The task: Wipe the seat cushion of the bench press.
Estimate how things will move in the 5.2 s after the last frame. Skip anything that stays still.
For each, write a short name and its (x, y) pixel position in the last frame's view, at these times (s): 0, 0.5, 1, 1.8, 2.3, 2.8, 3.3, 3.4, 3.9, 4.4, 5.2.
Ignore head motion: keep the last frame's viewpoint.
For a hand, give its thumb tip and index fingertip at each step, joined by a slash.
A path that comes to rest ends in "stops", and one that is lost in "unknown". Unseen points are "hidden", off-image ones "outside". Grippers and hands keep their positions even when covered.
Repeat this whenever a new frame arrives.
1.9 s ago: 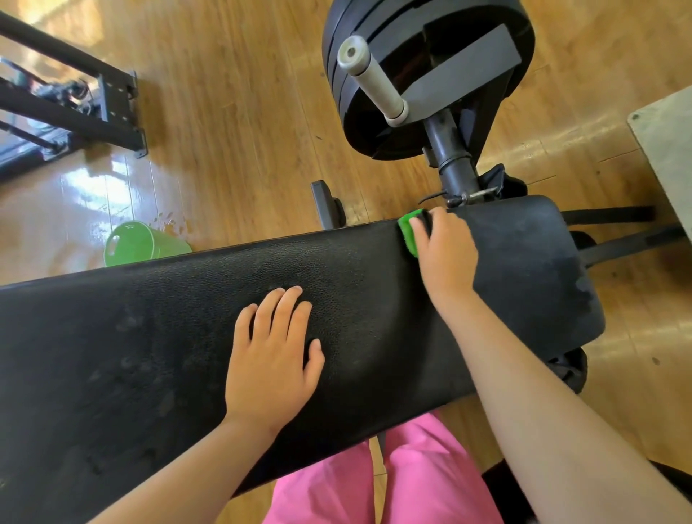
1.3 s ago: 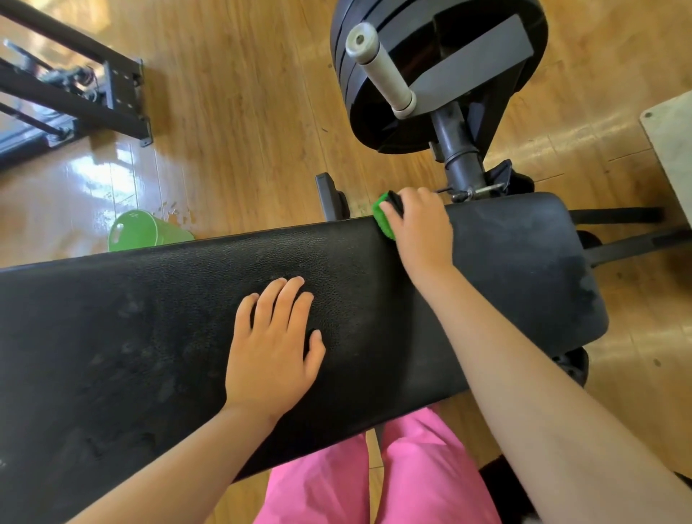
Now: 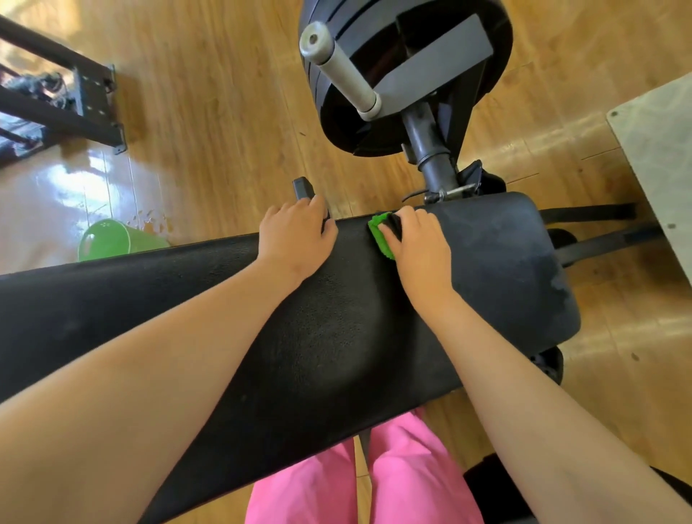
green and black cleaning cloth: (385, 232) (437, 207) (409, 216) (421, 245) (409, 204) (459, 226) (380, 257) (394, 255) (415, 274) (470, 273) (483, 298)
left hand: (328, 214)/(317, 217) (337, 208)/(314, 228) (340, 206)/(316, 225) stops
right hand: (381, 226)/(401, 227) (437, 195)/(450, 200) (405, 207)/(416, 205) (418, 248)/(429, 234) (402, 198)/(412, 199) (454, 220)/(466, 214) (370, 261)/(383, 245) (385, 256)/(399, 243) (404, 271)/(418, 264) (466, 267)/(484, 264) (477, 292)/(493, 291)

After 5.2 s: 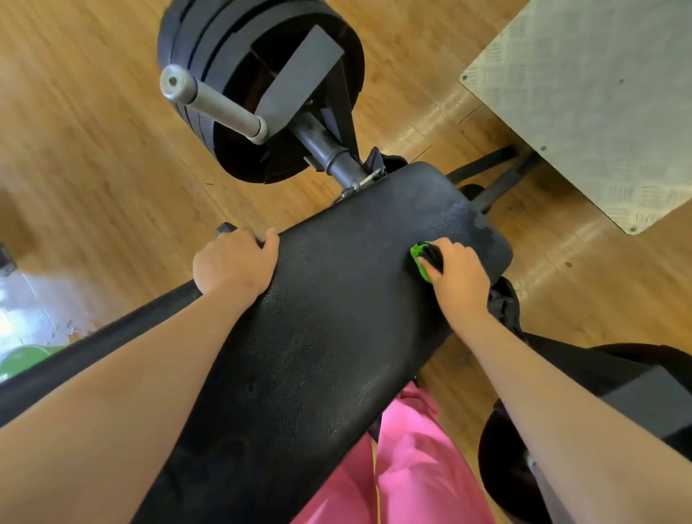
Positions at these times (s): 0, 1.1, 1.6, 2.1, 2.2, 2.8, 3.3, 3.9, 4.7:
green and black cleaning cloth: (426, 259) (426, 342) (437, 348) (430, 353) (439, 344) (493, 280) (480, 286) (491, 244) (472, 239)
left hand: (267, 224)/(250, 257) (265, 227)/(247, 258) (265, 225)/(247, 260) (270, 226)/(257, 243) (280, 231)/(270, 233) (340, 211)/(320, 209) (350, 203)/(322, 217) (352, 201)/(322, 209) (353, 201)/(321, 204)
right hand: (418, 256)/(431, 250) (418, 349)/(424, 330) (428, 354)/(437, 337) (425, 368)/(426, 346) (437, 352)/(437, 332) (493, 282)/(492, 269) (481, 291)/(478, 274) (491, 248)/(490, 232) (472, 242)/(469, 224)

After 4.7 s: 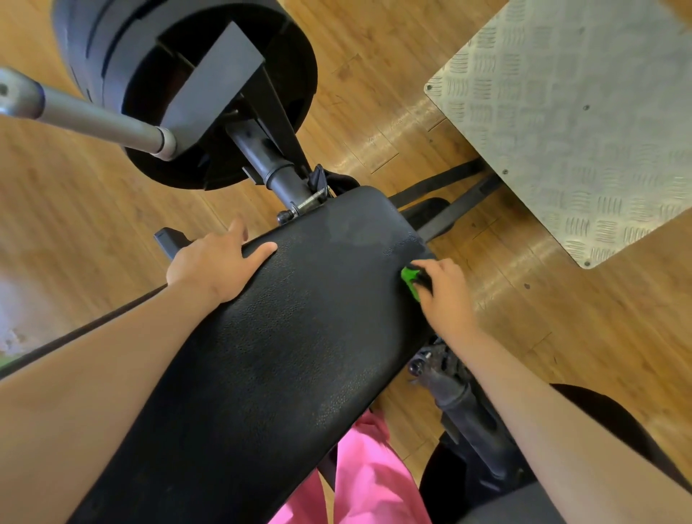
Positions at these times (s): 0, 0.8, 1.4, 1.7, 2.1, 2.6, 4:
green and black cleaning cloth: (415, 280) (394, 266) (414, 229) (359, 260) (409, 217) (351, 238) (381, 186)
left hand: (273, 240)/(240, 236) (275, 238)/(241, 237) (274, 237)/(240, 240) (275, 236)/(241, 239) (275, 236)/(241, 237) (275, 234)/(242, 238) (276, 233)/(240, 253)
right hand: (414, 284)/(413, 263) (391, 272)/(392, 253) (413, 226)/(419, 218) (357, 266)/(355, 244) (406, 214)/(414, 207) (345, 226)/(348, 223) (381, 173)/(391, 176)

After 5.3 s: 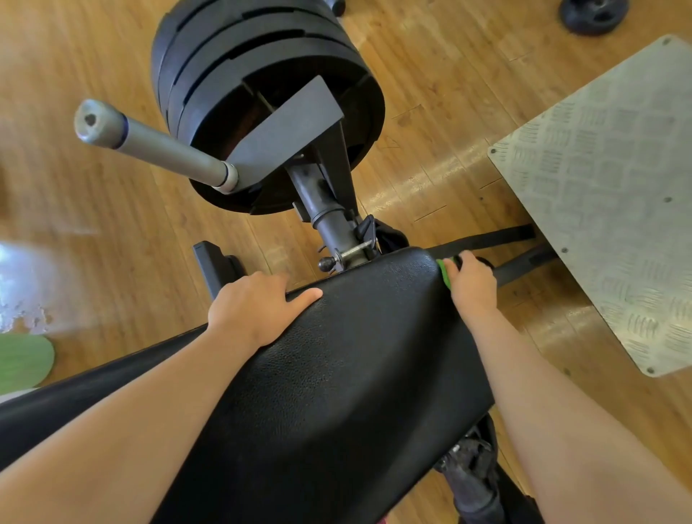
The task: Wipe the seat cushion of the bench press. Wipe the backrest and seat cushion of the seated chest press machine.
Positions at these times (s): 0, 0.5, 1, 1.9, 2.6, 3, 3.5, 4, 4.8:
green and black cleaning cloth: (449, 269) (499, 362) (401, 476) outside (333, 298) (159, 372) outside hidden hidden
left hand: (320, 287)/(279, 301) (318, 285)/(276, 304) (198, 361)/(194, 340) outside (171, 488)/(174, 448) outside/(74, 492) outside unknown
right hand: (448, 258)/(456, 261) (499, 355)/(509, 361) (397, 457)/(415, 459) outside (329, 288)/(342, 272) (142, 375)/(162, 339) outside unknown

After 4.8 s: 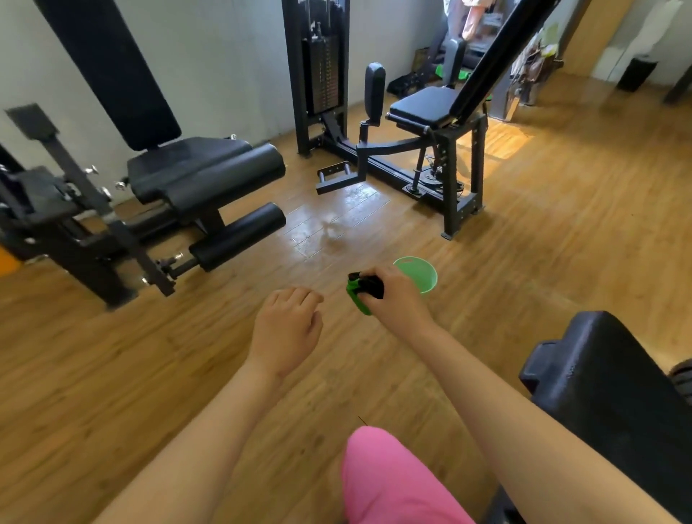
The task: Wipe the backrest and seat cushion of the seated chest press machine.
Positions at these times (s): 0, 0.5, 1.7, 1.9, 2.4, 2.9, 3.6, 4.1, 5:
green and black cleaning cloth: (364, 291) (402, 267) (427, 195) (443, 190) (541, 172) (580, 157) (585, 96) (604, 2) outside
left hand: (313, 313)/(317, 309) (354, 264)/(354, 260) (385, 191)/(389, 194) (399, 185)/(402, 189) (501, 178)/(504, 179) (536, 146)/(538, 148) (525, 105)/(528, 100) (564, 9)/(552, 8) outside
right hand: (359, 292)/(361, 276) (396, 269)/(396, 253) (419, 201)/(421, 189) (434, 196)/(438, 183) (533, 178)/(534, 166) (571, 163)/(575, 150) (578, 102)/(580, 91) (598, 6)/outside outside

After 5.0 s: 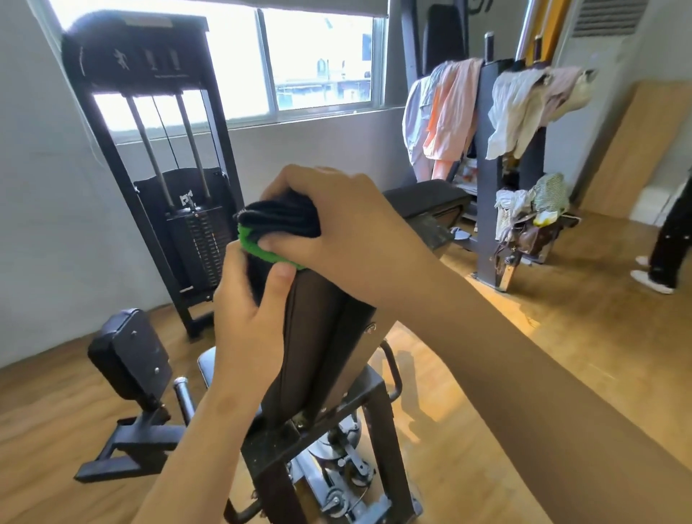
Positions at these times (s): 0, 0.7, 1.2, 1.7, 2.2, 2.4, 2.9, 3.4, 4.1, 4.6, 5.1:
green and black cleaning cloth: (277, 227) (283, 215) (342, 194) (406, 189) (401, 188) (441, 173) (409, 188) (469, 174) (483, 183) (454, 220) (439, 240)
left hand: (283, 259)/(283, 241) (278, 249)/(282, 253) (281, 245)/(285, 239) (280, 251)/(282, 242) (276, 253)/(282, 237) (274, 252)/(280, 239) (281, 249)/(283, 238) (423, 179)/(376, 177) (466, 165)/(435, 182) (462, 166)/(442, 186) (451, 169)/(428, 187)
right hand: (255, 235)/(258, 206) (266, 219)/(270, 199) (324, 201)/(321, 178) (388, 193)/(392, 174) (383, 192)/(388, 175) (426, 171)/(434, 161) (391, 185)/(395, 168) (455, 172)/(455, 166) (481, 173)/(477, 180) (450, 210)/(449, 217) (437, 234)/(438, 244)

